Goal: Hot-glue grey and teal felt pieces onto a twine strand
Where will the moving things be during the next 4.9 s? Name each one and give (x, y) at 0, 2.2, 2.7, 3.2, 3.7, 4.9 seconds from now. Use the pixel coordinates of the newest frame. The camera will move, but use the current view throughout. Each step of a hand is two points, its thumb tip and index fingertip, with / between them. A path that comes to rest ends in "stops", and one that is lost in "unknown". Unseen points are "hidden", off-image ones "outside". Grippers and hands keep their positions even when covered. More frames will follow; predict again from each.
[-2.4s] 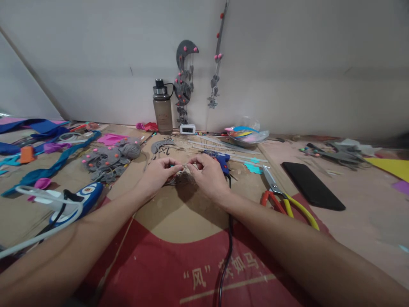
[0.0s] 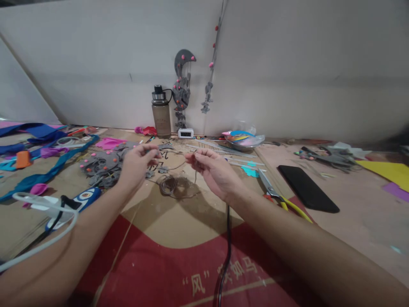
teal felt star: hidden hidden hidden (178, 170) (171, 175) (160, 170)
grey twine strand: (173, 177) (168, 177) (182, 187) (185, 179) (185, 182) (184, 193)
right hand: (196, 153)/(200, 155) (376, 64)/outside (336, 73)/(367, 56) (191, 155)/(182, 155) (193, 157)/(191, 150) (195, 177)/(194, 183)

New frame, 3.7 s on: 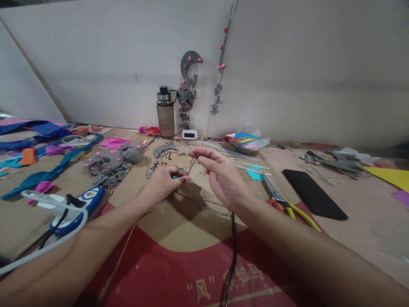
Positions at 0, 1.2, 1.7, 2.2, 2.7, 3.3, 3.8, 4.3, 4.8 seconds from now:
teal felt star: (175, 177) (164, 171) (175, 167) (178, 167) (178, 166) (176, 155) (178, 162) stops
grey twine strand: (190, 184) (189, 195) (188, 194) (190, 198) stops
blue hot glue gun: (226, 166) (226, 166) (226, 166) (220, 164) (222, 161) (223, 148) (206, 160) stops
left hand: (191, 179)/(188, 181) (177, 179)/(174, 179) (182, 171)/(176, 168) (180, 168)/(175, 168) (180, 165)/(176, 167) (178, 156)/(173, 158) (180, 162)/(176, 165) stops
right hand: (200, 159)/(197, 151) (199, 179)/(198, 185) (196, 179)/(192, 181) (217, 164)/(225, 165) (222, 167)/(223, 170) (212, 161)/(212, 153) (202, 169)/(201, 165) (203, 170)/(202, 163) (203, 172)/(202, 161)

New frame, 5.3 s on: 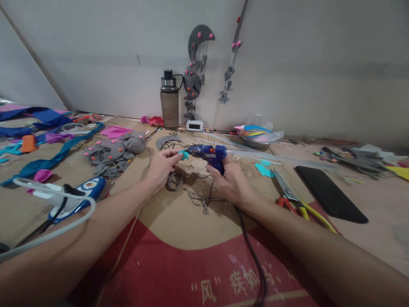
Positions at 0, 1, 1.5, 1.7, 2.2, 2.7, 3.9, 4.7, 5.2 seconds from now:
teal felt star: (183, 155) (184, 156) (184, 156) (184, 156) (184, 155) (180, 151) (189, 159) (193, 162) (193, 162)
blue hot glue gun: (213, 154) (213, 155) (214, 154) (214, 154) (220, 150) (222, 158) (231, 159) stops
left hand: (185, 154)/(182, 155) (185, 154)/(182, 155) (185, 154)/(182, 156) (185, 154)/(183, 156) (185, 155)/(183, 155) (183, 151)/(179, 151) (190, 157)/(188, 160) (191, 161)/(190, 162) (193, 158)/(192, 162)
right hand: (209, 165)/(208, 154) (209, 165)/(208, 155) (209, 165)/(208, 155) (210, 164)/(209, 154) (217, 154)/(219, 160) (219, 158)/(227, 156) (196, 153)/(198, 157) stops

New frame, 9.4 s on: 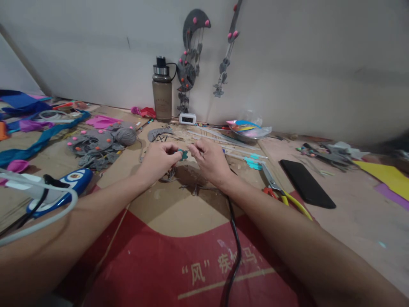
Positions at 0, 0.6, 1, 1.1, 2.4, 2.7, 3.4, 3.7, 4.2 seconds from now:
left hand: (180, 155)/(180, 160) (181, 153)/(180, 155) (181, 154)/(180, 158) (181, 154)/(180, 159) (188, 151)/(184, 155) stops

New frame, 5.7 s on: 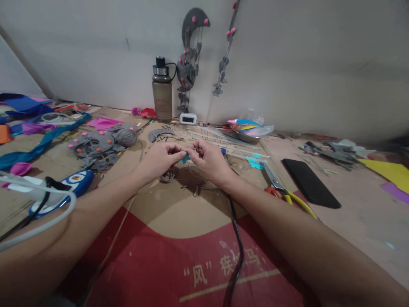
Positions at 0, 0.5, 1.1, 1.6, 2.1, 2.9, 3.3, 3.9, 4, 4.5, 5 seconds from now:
teal felt star: (185, 158) (184, 160) (181, 154) (184, 152) (183, 153) (184, 155) (181, 156) (182, 156) (182, 155) (180, 152) (168, 141)
grey twine strand: (189, 182) (188, 182) (186, 181) (187, 179) (186, 179) (187, 179) (185, 179) (185, 179) (185, 179) (185, 178) (177, 175)
left hand: (187, 154)/(186, 158) (187, 156)/(185, 159) (181, 152)/(180, 155) (184, 149)/(182, 152) (185, 148)/(182, 152) (186, 149)/(183, 153) (185, 147)/(180, 153) (184, 151)/(182, 153) (184, 151)/(182, 154) (183, 147)/(180, 151) (171, 137)/(167, 139)
right hand: (188, 150)/(191, 153) (186, 154)/(187, 155) (186, 152)/(188, 155) (187, 148)/(190, 152) (187, 150)/(188, 153) (189, 150)/(189, 153) (187, 152)/(186, 153) (186, 152)/(187, 154) (186, 153)/(187, 154) (187, 151)/(186, 151) (180, 155)/(178, 161)

